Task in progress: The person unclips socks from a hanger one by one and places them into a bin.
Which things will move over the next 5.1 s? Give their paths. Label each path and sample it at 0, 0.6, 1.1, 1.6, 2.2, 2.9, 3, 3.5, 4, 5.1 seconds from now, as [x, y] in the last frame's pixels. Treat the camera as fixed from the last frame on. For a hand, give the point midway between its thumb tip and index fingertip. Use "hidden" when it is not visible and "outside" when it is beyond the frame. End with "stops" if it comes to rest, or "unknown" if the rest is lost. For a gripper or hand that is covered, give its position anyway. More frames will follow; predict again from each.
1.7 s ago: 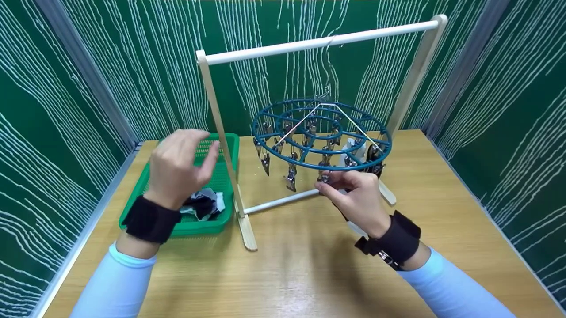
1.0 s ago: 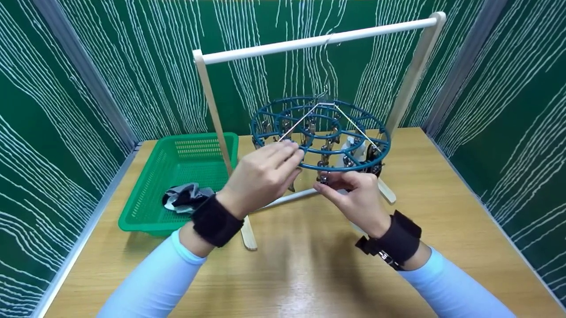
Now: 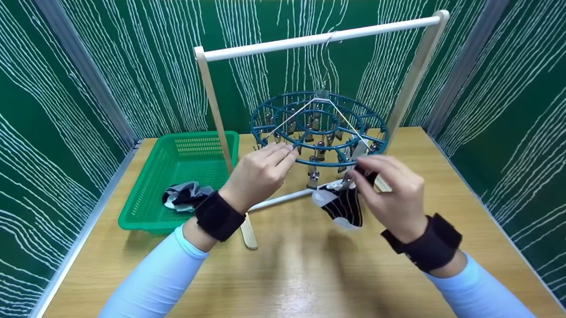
black-and-white striped sock: [341, 205] [341, 205] [341, 205] [341, 205] [341, 205] [341, 205] [341, 205] [341, 205] [341, 205] [315, 207]
left hand: [304, 152] [294, 150] [293, 151] [306, 153] [304, 153] [301, 154] [301, 154] [291, 159] [294, 194] [323, 205]
right hand: [364, 166] [376, 153] [369, 157] [362, 162] [343, 186] [326, 180] stops

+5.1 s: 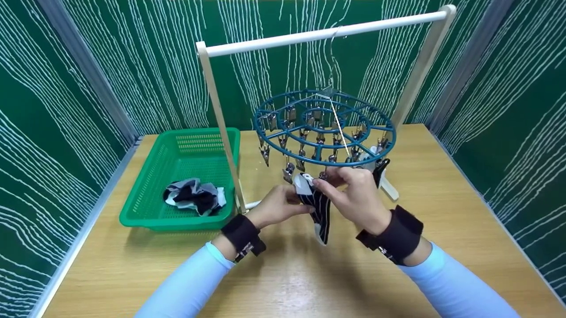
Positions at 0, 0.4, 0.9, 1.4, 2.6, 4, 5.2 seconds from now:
black-and-white striped sock: [317, 205] [314, 205] [305, 202] [291, 196] [222, 171] [203, 190] [185, 194]
left hand: [325, 202] [320, 197] [310, 194] [292, 194] [222, 165] [206, 174] [216, 134]

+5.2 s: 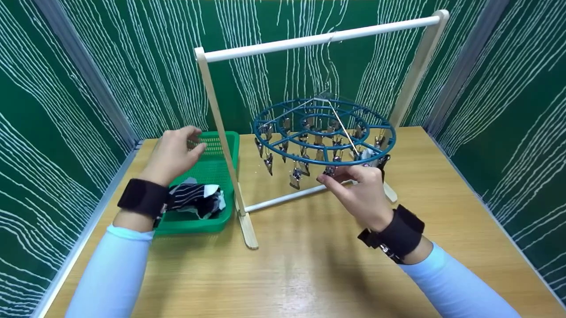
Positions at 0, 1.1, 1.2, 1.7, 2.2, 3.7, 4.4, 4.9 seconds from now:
left hand: [215, 138] [293, 148] [301, 152] [308, 152] [296, 150] [297, 152] [311, 161] [305, 156]
right hand: [334, 176] [333, 177] [332, 177] [327, 177] [352, 172] [365, 167] [352, 168] [335, 181]

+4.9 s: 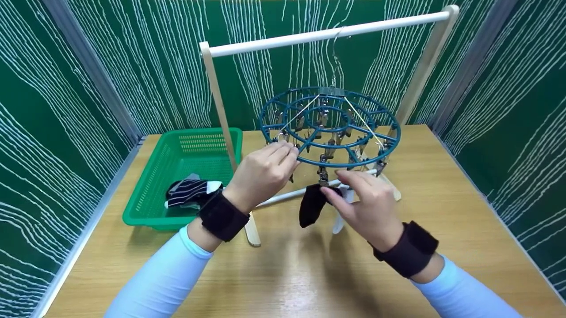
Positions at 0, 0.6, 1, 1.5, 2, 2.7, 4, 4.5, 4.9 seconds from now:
black sock: [312, 204] [312, 204] [312, 204] [312, 204] [307, 199] [302, 204] [254, 191] [224, 187] [208, 181]
left hand: [309, 153] [308, 153] [307, 158] [309, 196] [314, 208] [307, 202] [261, 181] [227, 174] [210, 165]
right hand: [339, 179] [328, 176] [329, 176] [328, 174] [327, 174] [329, 176] stops

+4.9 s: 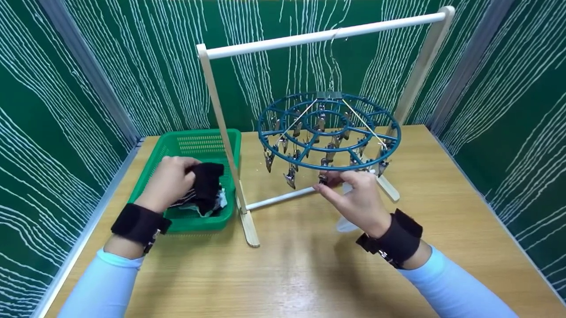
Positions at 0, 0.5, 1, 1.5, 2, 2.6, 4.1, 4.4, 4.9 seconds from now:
black sock: [206, 183] [196, 173] [199, 181] [204, 182] [195, 183] stops
left hand: [208, 166] [198, 164] [204, 168] [205, 180] [209, 149] [220, 129] [313, 157] [304, 154] [293, 150]
right hand: [329, 180] [328, 180] [328, 180] [327, 181] [329, 180] [330, 180] [332, 184] [361, 175] [378, 159]

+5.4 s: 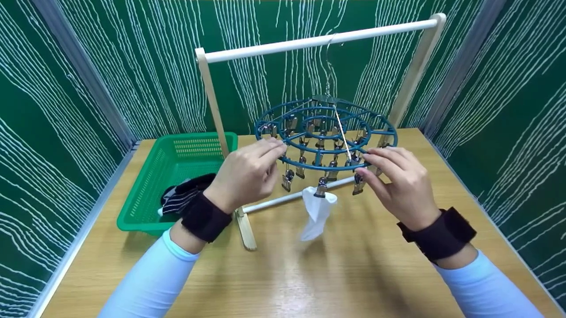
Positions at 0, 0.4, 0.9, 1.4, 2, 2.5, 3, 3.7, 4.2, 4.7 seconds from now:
white sock: [317, 213] [317, 213] [317, 213] [317, 213] [317, 213] [317, 213] [313, 208] [307, 206] [298, 202] [263, 200]
left hand: [294, 154] [309, 161] [307, 160] [307, 160] [304, 163] [312, 203] [324, 215] [313, 208] [298, 198] [265, 192]
right hand: [371, 163] [369, 164] [352, 184] [329, 184] [325, 180] [325, 179] [324, 179] [327, 180] stops

